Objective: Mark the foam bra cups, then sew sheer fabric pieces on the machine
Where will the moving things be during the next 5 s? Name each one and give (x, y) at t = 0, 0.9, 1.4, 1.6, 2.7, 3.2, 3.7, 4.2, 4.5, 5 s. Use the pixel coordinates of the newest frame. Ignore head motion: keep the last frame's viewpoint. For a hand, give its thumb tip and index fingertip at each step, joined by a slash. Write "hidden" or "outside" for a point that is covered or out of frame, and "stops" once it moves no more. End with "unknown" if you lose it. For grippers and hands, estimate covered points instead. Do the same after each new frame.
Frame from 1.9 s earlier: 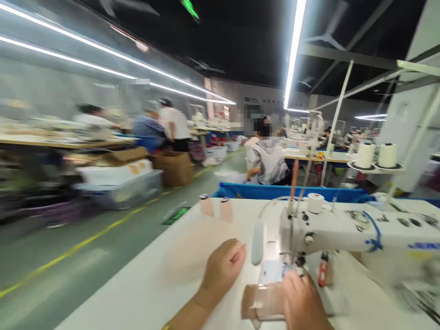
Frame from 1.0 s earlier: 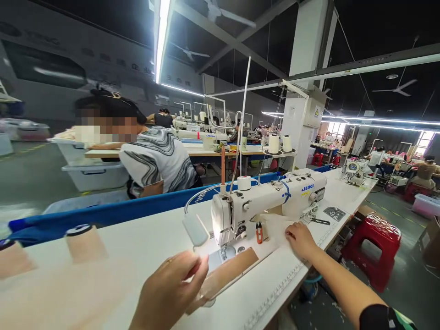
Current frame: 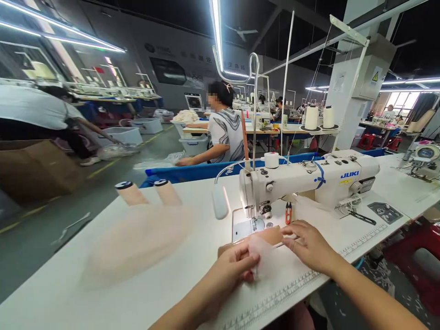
sheer pale pink fabric piece: (264, 254) (250, 255) (251, 267) (248, 265) (256, 258) (255, 258) (258, 262) (258, 265) (257, 264) (258, 259)
left hand: (269, 256)/(264, 258) (239, 247)/(235, 256) (241, 265)/(228, 277) (235, 263)/(231, 262) (252, 246)/(247, 237) (254, 242)/(239, 259) (253, 244)/(244, 252) (252, 244)/(245, 259) (248, 243)/(247, 248) (247, 247)/(255, 249)
right hand: (278, 246)/(273, 239) (258, 247)/(269, 250) (260, 243)/(268, 255) (264, 244)/(270, 254) (250, 253)/(255, 251) (252, 245)/(255, 245) (255, 247)/(256, 248) (257, 248)/(258, 248) (261, 243)/(259, 243) (262, 239)/(256, 247)

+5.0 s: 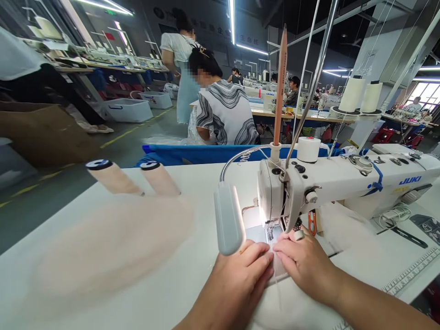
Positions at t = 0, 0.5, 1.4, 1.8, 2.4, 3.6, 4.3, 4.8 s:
sheer pale pink fabric piece: (278, 280) (278, 271) (275, 262) (272, 248) (276, 262) (273, 252) (273, 255) (273, 251)
left hand: (265, 263)/(274, 264) (266, 262)/(275, 254) (253, 265)/(258, 281) (260, 257)/(270, 254) (269, 276)/(273, 291) (263, 250)/(270, 264) unknown
right hand: (283, 250)/(275, 260) (284, 243)/(275, 246) (286, 268)/(285, 274) (285, 245)/(278, 257) (282, 276)/(294, 287) (282, 252)/(282, 264) (278, 264)/(284, 268) (281, 257)/(282, 260)

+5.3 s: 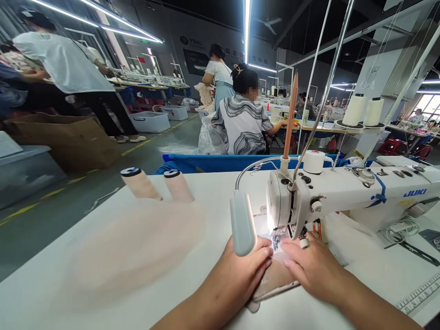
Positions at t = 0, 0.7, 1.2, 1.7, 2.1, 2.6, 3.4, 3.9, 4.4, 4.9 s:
sheer pale pink fabric piece: (277, 252) (279, 273) (282, 273) (283, 269) (281, 264) (280, 263) (279, 264) (278, 263) (271, 276) (277, 276)
left hand: (264, 255)/(272, 254) (267, 283)/(270, 289) (268, 280)/(276, 289) (268, 276)/(277, 285) (269, 273)/(281, 281) (270, 265)/(277, 281) (266, 268)/(279, 278) (264, 272)/(273, 289) (264, 294)/(268, 279) (276, 277)/(261, 301)
right hand: (288, 260)/(280, 250) (291, 276)/(284, 282) (296, 268)/(294, 277) (297, 267)/(287, 272) (298, 271)/(292, 280) (288, 269)/(280, 268) (287, 266)/(286, 278) (286, 268)/(289, 282) (282, 288)/(287, 297) (290, 260)/(292, 270)

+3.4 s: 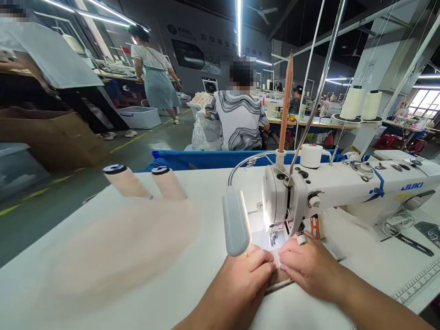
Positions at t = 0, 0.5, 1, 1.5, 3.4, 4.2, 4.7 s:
sheer pale pink fabric piece: (276, 260) (275, 260) (269, 273) (274, 272) (273, 306) (271, 305) (269, 311)
left hand: (263, 265)/(276, 274) (261, 269)/(270, 286) (262, 290)/(265, 276) (273, 274)/(259, 298) outside outside outside
right hand: (285, 262)/(284, 274) (284, 265)/(287, 278) (279, 285)/(285, 293) (288, 257)/(290, 266) (327, 260)/(328, 269) (298, 291)/(294, 313) (282, 314)/(273, 281)

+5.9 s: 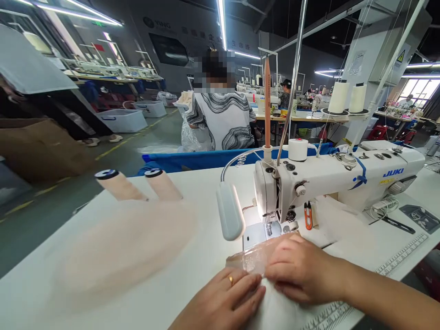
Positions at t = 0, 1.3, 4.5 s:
sheer pale pink fabric piece: (263, 280) (273, 255) (269, 236)
left hand: (250, 293)/(266, 294) (253, 262)/(270, 252) (256, 243)/(267, 240)
right hand: (275, 287)/(265, 287) (290, 245)/(274, 247) (288, 241)/(271, 234)

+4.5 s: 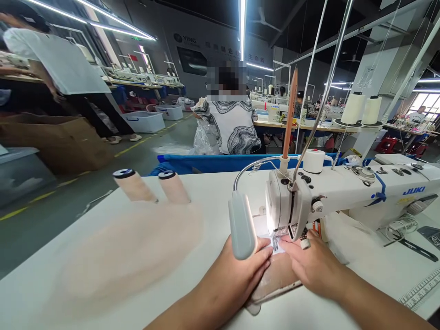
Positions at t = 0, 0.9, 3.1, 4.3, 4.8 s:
sheer pale pink fabric piece: (276, 249) (258, 280) (275, 276) (292, 301) (289, 287)
left hand: (263, 257)/(274, 254) (237, 292)/(245, 287) (254, 268)/(271, 266) (276, 290)/(277, 299) (270, 277)/(275, 292)
right hand: (297, 257)/(279, 248) (274, 310)/(252, 315) (280, 272)/(290, 289) (298, 298)/(303, 299) (285, 262)/(289, 263)

